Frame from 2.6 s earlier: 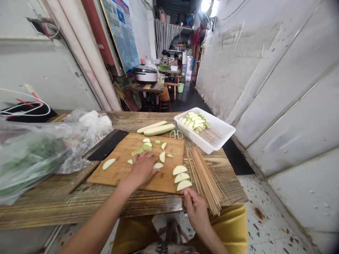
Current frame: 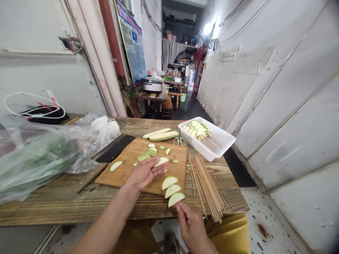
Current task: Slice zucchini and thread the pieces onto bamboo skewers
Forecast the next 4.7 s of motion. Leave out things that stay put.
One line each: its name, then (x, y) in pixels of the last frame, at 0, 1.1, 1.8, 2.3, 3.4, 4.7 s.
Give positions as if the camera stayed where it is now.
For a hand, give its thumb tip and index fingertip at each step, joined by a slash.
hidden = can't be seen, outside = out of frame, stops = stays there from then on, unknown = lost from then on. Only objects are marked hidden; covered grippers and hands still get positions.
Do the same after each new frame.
bamboo skewer with zucchini: (176, 199) (176, 199) (173, 200) (173, 203) (173, 206) (177, 197)
half-moon zucchini slice: (173, 190) (172, 190) (171, 191) (170, 194) (170, 197) (174, 188)
half-moon zucchini slice: (162, 162) (165, 165) (164, 165) (162, 169) (164, 171) (172, 171)
left hand: (159, 160)/(161, 157) (162, 164)/(165, 161) (161, 159)/(169, 155) (161, 165)/(167, 161) (162, 167)/(168, 164) (165, 169)/(169, 165)
right hand: (179, 207)/(171, 213) (178, 205)/(170, 213) (175, 207)/(168, 215) (175, 210)/(169, 219) (175, 213)/(168, 223) (180, 205)/(173, 212)

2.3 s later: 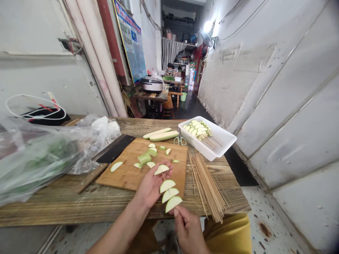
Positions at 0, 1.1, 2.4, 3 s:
bamboo skewer with zucchini: (173, 204) (173, 206) (178, 197) (178, 194)
half-moon zucchini slice: (170, 195) (170, 197) (175, 189) (174, 187)
half-moon zucchini slice: (167, 186) (167, 188) (172, 180) (171, 180)
half-moon zucchini slice: (162, 169) (163, 171) (171, 172) (168, 172)
left hand: (161, 165)/(167, 162) (162, 168)/(168, 165) (165, 169)/(169, 165) (166, 177)/(167, 171)
right hand: (175, 210)/(169, 220) (175, 213)/(169, 224) (180, 205)/(174, 212) (182, 200)/(176, 199)

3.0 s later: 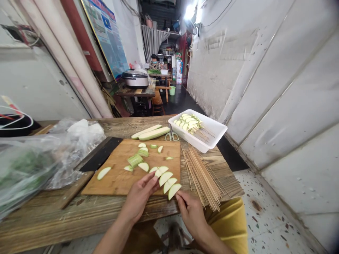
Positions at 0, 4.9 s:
half-moon zucchini slice: (161, 171) (55, 185)
left hand: (159, 177)/(160, 170) (55, 189)/(55, 179)

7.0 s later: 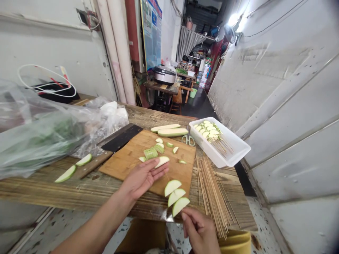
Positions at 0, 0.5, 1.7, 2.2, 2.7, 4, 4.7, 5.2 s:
bamboo skewer with zucchini: (181, 206) (183, 204) (178, 200) (180, 199) (181, 196) (179, 196) (182, 192) (174, 191)
half-moon zucchini slice: (176, 196) (179, 195) (177, 189) (176, 189) (177, 188) (178, 183) (178, 180) (171, 183)
half-moon zucchini slice: (172, 187) (176, 186) (174, 176) (173, 177) (171, 175) (172, 173) (176, 171) (168, 174)
small zucchini slice: (162, 162) (163, 160) (171, 169) (171, 169) hidden hidden (169, 172) (169, 172)
left hand: (159, 161)/(161, 159) (162, 160)/(163, 157) (183, 173)/(186, 172) (183, 173)/(185, 171) (182, 172)/(183, 168) (182, 178)/(185, 177) (185, 194)/(192, 185) (183, 186)/(185, 185)
right hand: (183, 215)/(178, 219) (186, 212)/(180, 216) (181, 207)/(171, 214) (183, 209)/(175, 208) (186, 210)/(178, 199) (180, 203)/(174, 214) (182, 200)/(177, 211) (175, 203)/(169, 215)

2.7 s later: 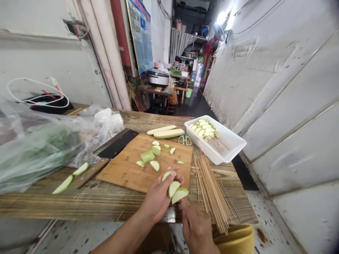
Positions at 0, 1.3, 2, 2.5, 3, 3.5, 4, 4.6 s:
bamboo skewer with zucchini: (180, 195) (177, 196) (179, 192) (172, 192) (197, 189) (194, 196) stops
half-moon zucchini slice: (174, 188) (175, 183) (175, 181) (168, 183) (195, 180) (191, 188) (194, 189) (192, 190)
half-moon zucchini slice: (167, 176) (169, 174) (172, 171) (165, 175) (194, 172) (190, 179) stops
small zucchini slice: hidden hidden (165, 173) (165, 173) (165, 173) (169, 173) (176, 175) (131, 156)
left hand: (177, 172)/(179, 168) (178, 178)/(182, 177) (182, 193)/(189, 184) (179, 186)/(182, 185) (168, 185)/(168, 177) (167, 177)/(170, 170) (176, 176)/(178, 176) (141, 156)/(136, 154)
right hand: (184, 209)/(176, 199) (178, 203)/(173, 213) (179, 199)/(176, 211) (173, 203)/(168, 215) (197, 199)/(191, 201) (196, 207)/(189, 208) (198, 208)/(191, 210) (196, 209)/(190, 210)

